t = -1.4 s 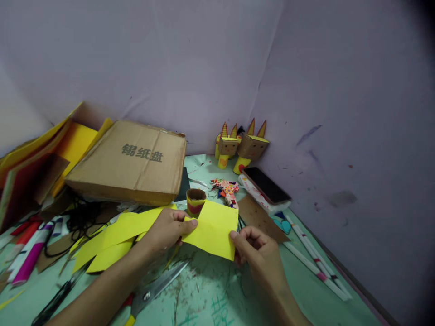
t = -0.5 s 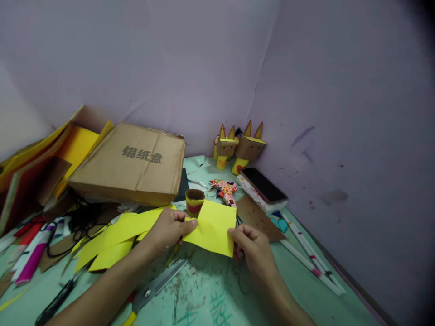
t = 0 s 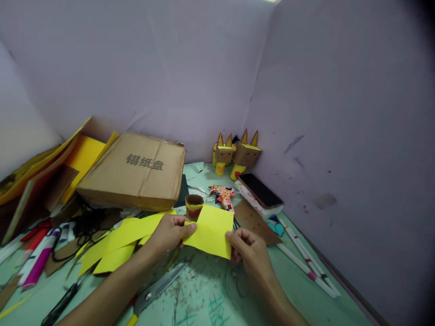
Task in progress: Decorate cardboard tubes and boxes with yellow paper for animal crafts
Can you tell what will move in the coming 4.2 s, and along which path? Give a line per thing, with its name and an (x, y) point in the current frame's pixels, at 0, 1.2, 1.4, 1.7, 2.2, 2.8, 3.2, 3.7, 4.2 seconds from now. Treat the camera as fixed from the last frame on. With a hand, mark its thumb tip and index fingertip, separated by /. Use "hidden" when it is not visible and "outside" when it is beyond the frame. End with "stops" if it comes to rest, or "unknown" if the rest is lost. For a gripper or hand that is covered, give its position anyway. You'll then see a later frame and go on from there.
short yellow paper strip: (209, 239) (221, 260) (228, 244) (256, 220) (244, 227) (200, 291) (201, 293) (194, 311) (185, 286)
scissors with red and yellow handles: (147, 297) (147, 297) (147, 297) (142, 300) (125, 284) (132, 283) (152, 279) (138, 301) (138, 301)
left hand: (201, 225)/(193, 234) (171, 262)/(163, 275) outside/(138, 313) outside/(138, 292) (146, 287)/(146, 269) (178, 294)/(157, 269) (137, 303)/(145, 283) outside/(189, 309) (182, 303)/outside
right hand: (227, 232)/(235, 248) (222, 262)/(224, 264) (229, 247)/(231, 248) (254, 229)/(257, 227) (245, 232)/(248, 239) (203, 287)/(202, 284) (205, 289)/(205, 288) (194, 299)/(197, 303) (194, 321)/(186, 293)

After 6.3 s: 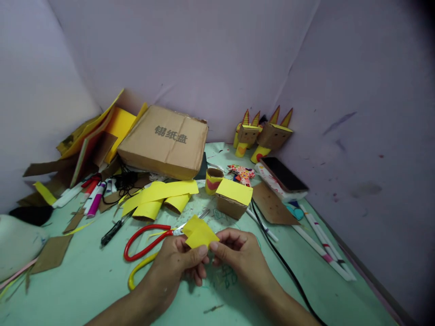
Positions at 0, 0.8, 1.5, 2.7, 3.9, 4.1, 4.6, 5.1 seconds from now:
short yellow paper strip: (200, 234) (211, 242) (218, 233) (211, 255) (228, 229) stops
scissors with red and yellow handles: (171, 233) (171, 233) (171, 233) (171, 233) (176, 236) (174, 238) (180, 241) (181, 243)
left hand: (213, 249)/(208, 261) (206, 254)/(193, 268) (201, 240)/(189, 264) (209, 253)/(203, 265) (144, 267)/(173, 234) (145, 263)/(167, 245) (168, 254)/(176, 240) (184, 222)/(183, 207)
right hand: (207, 245)/(211, 247) (210, 238)/(214, 250) (222, 234)/(219, 245) (211, 241)/(215, 255) (228, 224)/(224, 227) (228, 224)/(224, 226) (226, 225)/(222, 227) (225, 225)/(222, 230)

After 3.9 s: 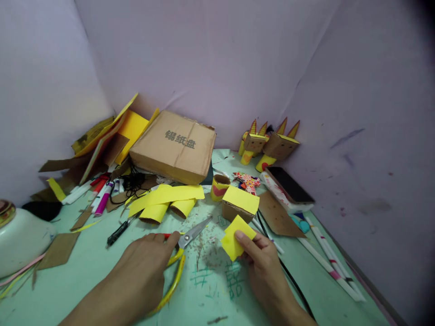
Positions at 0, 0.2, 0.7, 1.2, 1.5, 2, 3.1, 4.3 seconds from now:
scissors with red and yellow handles: (182, 240) (180, 242) (186, 245) stops
narrow yellow-covered cardboard tube: (183, 207) (183, 207) (183, 207) (191, 207) (197, 201) stops
wide yellow-covered cardboard tube: (154, 212) (154, 212) (154, 212) (154, 212) (154, 212) (154, 212) (154, 212) (166, 199)
left hand: (150, 270)/(179, 238) (151, 266)/(173, 249) (174, 259)/(182, 244) (192, 227)/(189, 211) (183, 224)/(184, 220) (175, 240)/(179, 234) (192, 230)/(193, 231) (166, 207)/(154, 201)
right hand: (236, 232)/(231, 234) (236, 232)/(231, 234) (234, 232)/(229, 235) (233, 233)/(229, 237) (231, 233)/(226, 241) (232, 233)/(227, 238) (232, 234)/(228, 242) (229, 234)/(226, 239)

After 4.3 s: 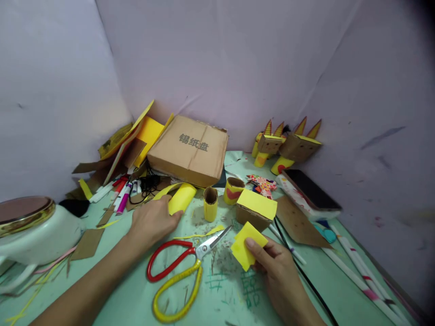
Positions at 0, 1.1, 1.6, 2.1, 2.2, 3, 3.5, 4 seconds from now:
short yellow paper strip: (246, 245) (244, 244) (260, 239) (263, 242) (262, 240) (258, 247) stops
scissors with red and yellow handles: (200, 251) (201, 249) (195, 247) (212, 244) (215, 244) (218, 253) stops
left hand: (181, 208)/(169, 202) (186, 265)/(196, 241) (176, 265)/(190, 239) unknown
right hand: (245, 239)/(242, 243) (243, 238)/(240, 246) (263, 234)/(261, 249) (263, 237)/(262, 248) (264, 236)/(261, 249) (258, 243)/(260, 263) (255, 244)/(257, 262) (254, 244)/(258, 266)

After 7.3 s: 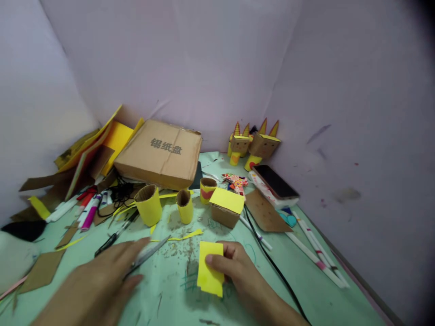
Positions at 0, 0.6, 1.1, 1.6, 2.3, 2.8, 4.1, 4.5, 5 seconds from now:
short yellow paper strip: (211, 268) (202, 241) (212, 242) (209, 234) (256, 215) (208, 273) (220, 282) stops
narrow yellow-covered cardboard tube: (184, 206) (184, 206) (184, 206) (184, 206) (190, 208) (208, 241) (213, 289) (211, 289) (211, 284)
left hand: (149, 272)/(161, 244) (194, 241)/(203, 225) (213, 241)/(222, 247) (194, 221)/(191, 239) (186, 210)/(189, 212) (195, 256)/(205, 260) (200, 280)/(221, 280) (199, 278)/(209, 288) (202, 272)/(214, 284)
right hand: (206, 260)/(205, 268) (214, 238)/(200, 255) (198, 255)/(209, 247) (223, 233)/(228, 256) (268, 221)/(264, 244) (201, 282)/(214, 217) (206, 300)/(191, 292) (201, 297)/(195, 299) (206, 303)/(201, 294)

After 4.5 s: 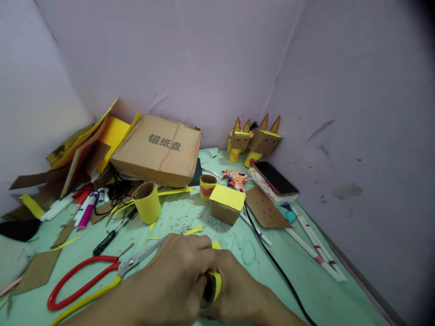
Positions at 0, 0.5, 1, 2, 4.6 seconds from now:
short yellow paper strip: (217, 281) (218, 280) (220, 263) (198, 269) (198, 269)
narrow yellow-covered cardboard tube: (210, 286) (210, 282) (206, 271) (192, 239) (188, 228)
left hand: (198, 276)/(208, 285) (201, 270)/(213, 281) (203, 255)/(216, 249) (177, 230)/(185, 237) (175, 225)/(184, 231)
right hand: (200, 295)/(194, 296) (205, 300)/(200, 291) (200, 281)/(202, 265) (303, 212)/(302, 209) unknown

